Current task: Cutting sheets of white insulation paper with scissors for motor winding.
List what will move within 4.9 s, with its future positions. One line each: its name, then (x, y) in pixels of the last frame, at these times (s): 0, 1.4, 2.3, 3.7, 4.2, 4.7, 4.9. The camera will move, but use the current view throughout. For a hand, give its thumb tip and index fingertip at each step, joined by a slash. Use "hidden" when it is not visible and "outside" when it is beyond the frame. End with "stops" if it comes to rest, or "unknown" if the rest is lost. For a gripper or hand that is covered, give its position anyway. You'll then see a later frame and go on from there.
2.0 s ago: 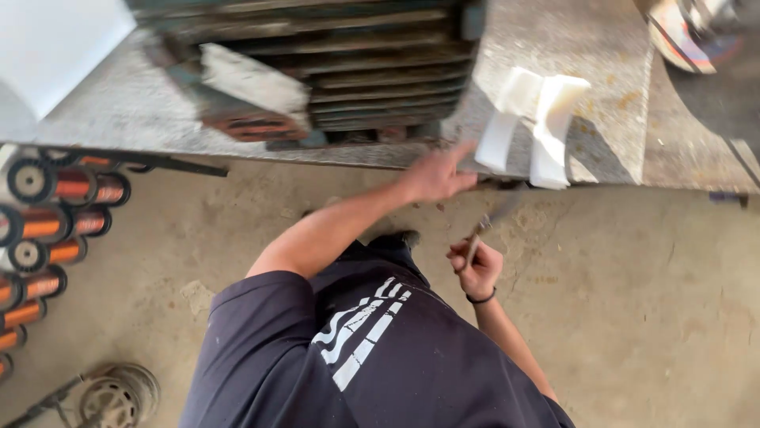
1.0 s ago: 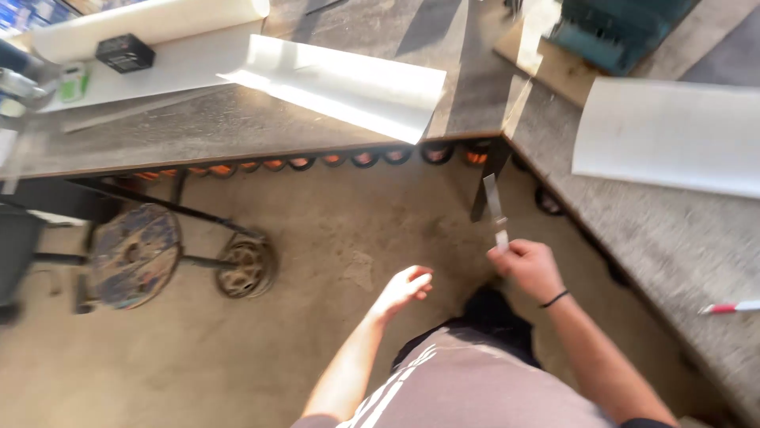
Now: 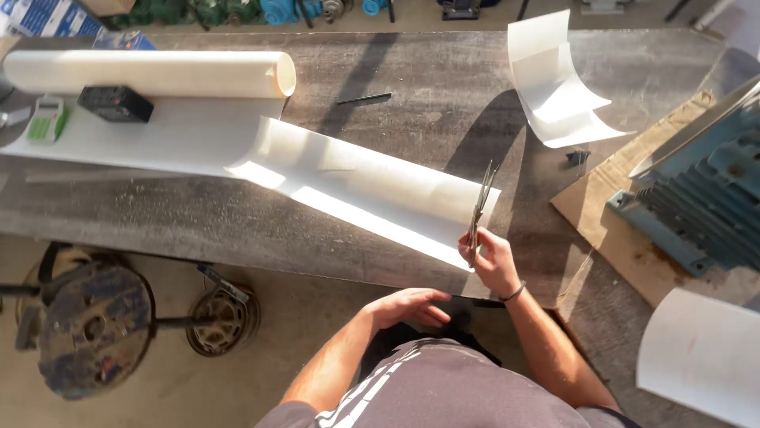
metal scissors with brass handles: (479, 212) (437, 237) (461, 248) (459, 287) stops
long curled sheet of white insulation paper: (366, 188) (366, 188) (339, 179) (360, 183) (365, 191) stops
left hand: (428, 292)/(447, 295) (448, 283)/(438, 292) (439, 271)/(433, 291) (452, 257)/(455, 269) (458, 264)/(459, 274) stops
right hand: (457, 248)/(460, 246) (422, 261)/(421, 276) (443, 259)/(433, 266) (438, 307)/(442, 317) (438, 306)/(443, 315) stops

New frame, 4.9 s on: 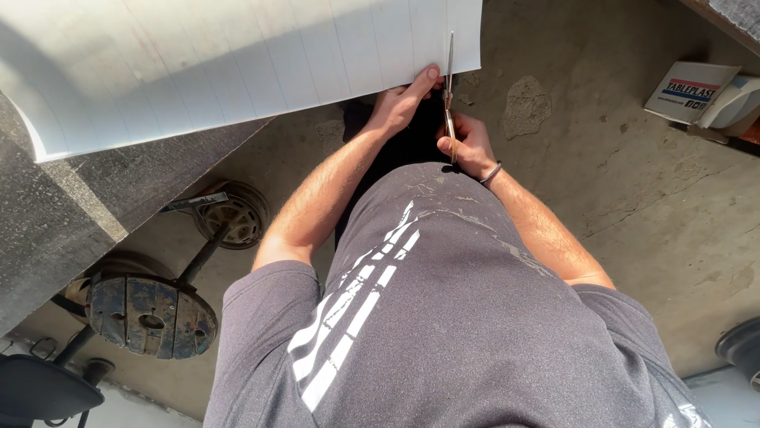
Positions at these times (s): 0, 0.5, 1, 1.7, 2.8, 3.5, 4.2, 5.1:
metal scissors with brass handles: (448, 99) (448, 101) (446, 100) (444, 101) (447, 105) (457, 107) (464, 120) (472, 120)
long curled sheet of white insulation paper: (247, 57) (245, 65) (245, 68) (245, 64) (261, 67) (273, 72) (276, 65) (281, 52)
left hand: (433, 74)/(438, 81) (432, 74)/(438, 81) (430, 75)/(437, 82) (429, 74)/(438, 84) (417, 78)/(434, 95) (421, 88)/(431, 94) (427, 96)/(436, 114) (438, 108)/(440, 125)
right hand: (437, 143)/(440, 133) (436, 145)/(442, 138) (436, 145)/(443, 141) (434, 145)/(440, 140) (434, 148)/(445, 146) (446, 145)/(448, 141) (450, 142)/(452, 138) (449, 136)/(457, 140)

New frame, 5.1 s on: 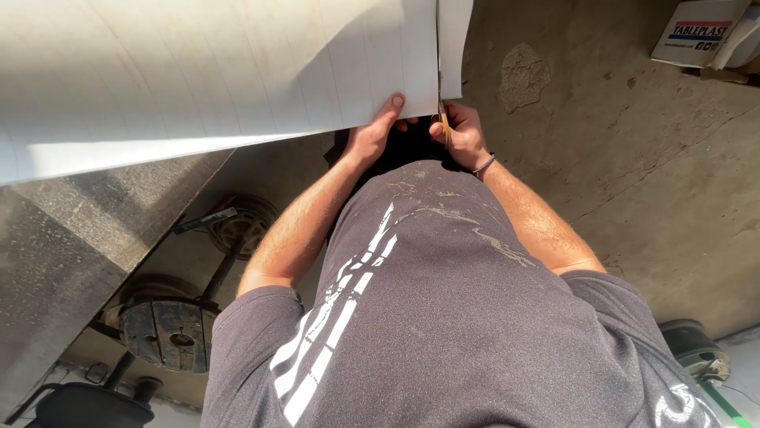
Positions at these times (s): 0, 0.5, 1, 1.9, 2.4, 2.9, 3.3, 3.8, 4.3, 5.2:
metal scissors with brass handles: (442, 105) (447, 89) (445, 95) (452, 81) (446, 64) (430, 56) (422, 35) outside outside (544, 96)
long curled sheet of white insulation paper: (223, 74) (228, 65) (226, 65) (230, 62) (244, 53) (214, 66) (178, 75) (151, 99) (134, 102) (195, 81)
left hand: (405, 98)/(412, 115) (410, 103)/(416, 116) (405, 104)/(416, 117) (411, 121)/(415, 143) (404, 191)/(414, 166) outside outside outside outside outside
right hand: (421, 125)/(431, 128) (430, 117)/(437, 122) (427, 117)/(439, 125) (430, 110)/(447, 121) (429, 110)/(445, 123) (425, 106)/(425, 110) (417, 100)/(418, 94) (414, 43)/(421, 62) (385, 27)/(402, 42) (546, 125)/(514, 135)

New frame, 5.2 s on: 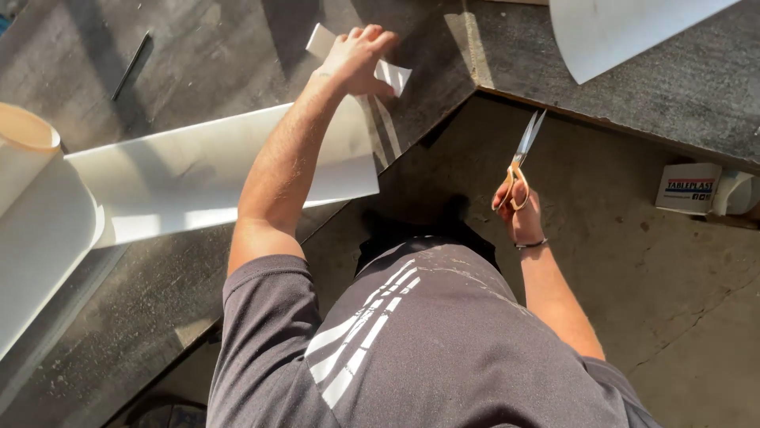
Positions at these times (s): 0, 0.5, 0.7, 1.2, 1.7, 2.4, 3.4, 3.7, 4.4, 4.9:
metal scissors with brass handles: (519, 160) (505, 201) (506, 180) (592, 203) outside (417, 219) (430, 203) (467, 187) (479, 192) (477, 193)
long curled sheet of white insulation paper: (220, 170) (220, 170) (220, 170) (220, 170) (220, 170) (220, 170) (273, 157) (290, 131) (342, 136) (343, 151)
narrow strip of white insulation paper: (359, 61) (476, 167) (489, 170) (550, 176) (692, 119) (692, 119) (692, 119) hidden hidden hidden
left hand: (384, 96)/(396, 38) (484, 140)/(486, 128) (509, 139)/(498, 130) (565, 154)/(566, 117) (503, 210)/(502, 198) (365, 197)/(379, 193) (403, 179)/(432, 199) (407, 167)/(420, 176) (460, 172)/(461, 176) (467, 176)/(467, 178)
right hand: (523, 182)/(500, 194) (465, 214)/(482, 197) (466, 199)/(475, 205) (554, 201)/(552, 207) (756, 142)/outside (430, 250)/(445, 241) (434, 239)/(434, 231) (469, 233)/(459, 208) (477, 223)/(479, 227) (474, 224)/(474, 227)

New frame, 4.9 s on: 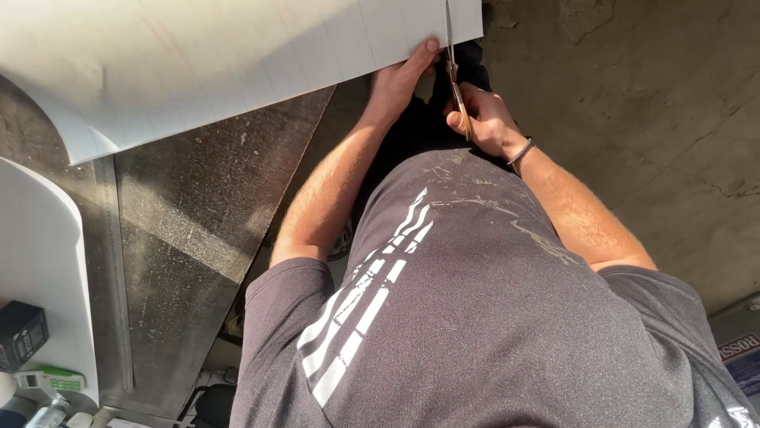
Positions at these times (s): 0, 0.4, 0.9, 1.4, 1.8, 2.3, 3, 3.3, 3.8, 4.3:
long curled sheet of white insulation paper: (232, 53) (242, 55) (244, 55) (241, 58) (243, 57) (246, 57) (239, 67) (240, 76) (242, 75) (245, 62)
left hand: (431, 47)/(438, 47) (438, 48)/(440, 50) (438, 50)/(442, 49) (439, 52)/(442, 47) (437, 54)/(439, 49) (435, 54)/(437, 49) (437, 52)/(440, 50) (437, 53)/(441, 48) (435, 54)/(440, 49) (439, 56)/(448, 64)

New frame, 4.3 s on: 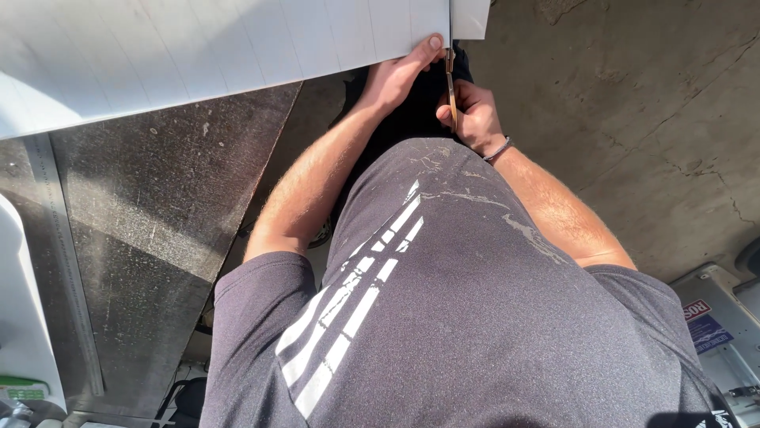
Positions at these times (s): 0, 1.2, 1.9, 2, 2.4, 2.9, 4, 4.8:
metal scissors with brass handles: (450, 63) (457, 79) (460, 95) (460, 93) (462, 55) (464, 64) (460, 38) (461, 33)
long curled sheet of white insulation paper: (226, 50) (225, 26) (249, 33) (247, 30) (252, 36) (243, 23) (209, 61) (205, 63)
left hand: (433, 46)/(441, 54) (440, 69)/(444, 80) (448, 82)/(443, 112) (443, 83)/(434, 117) (442, 93)/(440, 117) (444, 92)/(448, 108) outside outside
right hand: (439, 110)/(444, 108) (442, 98)/(445, 95) (441, 89)/(455, 108) (440, 90)/(454, 109) (456, 84)/(453, 96) (454, 90)/(461, 102) (444, 84)/(440, 66) (444, 82)/(441, 80)

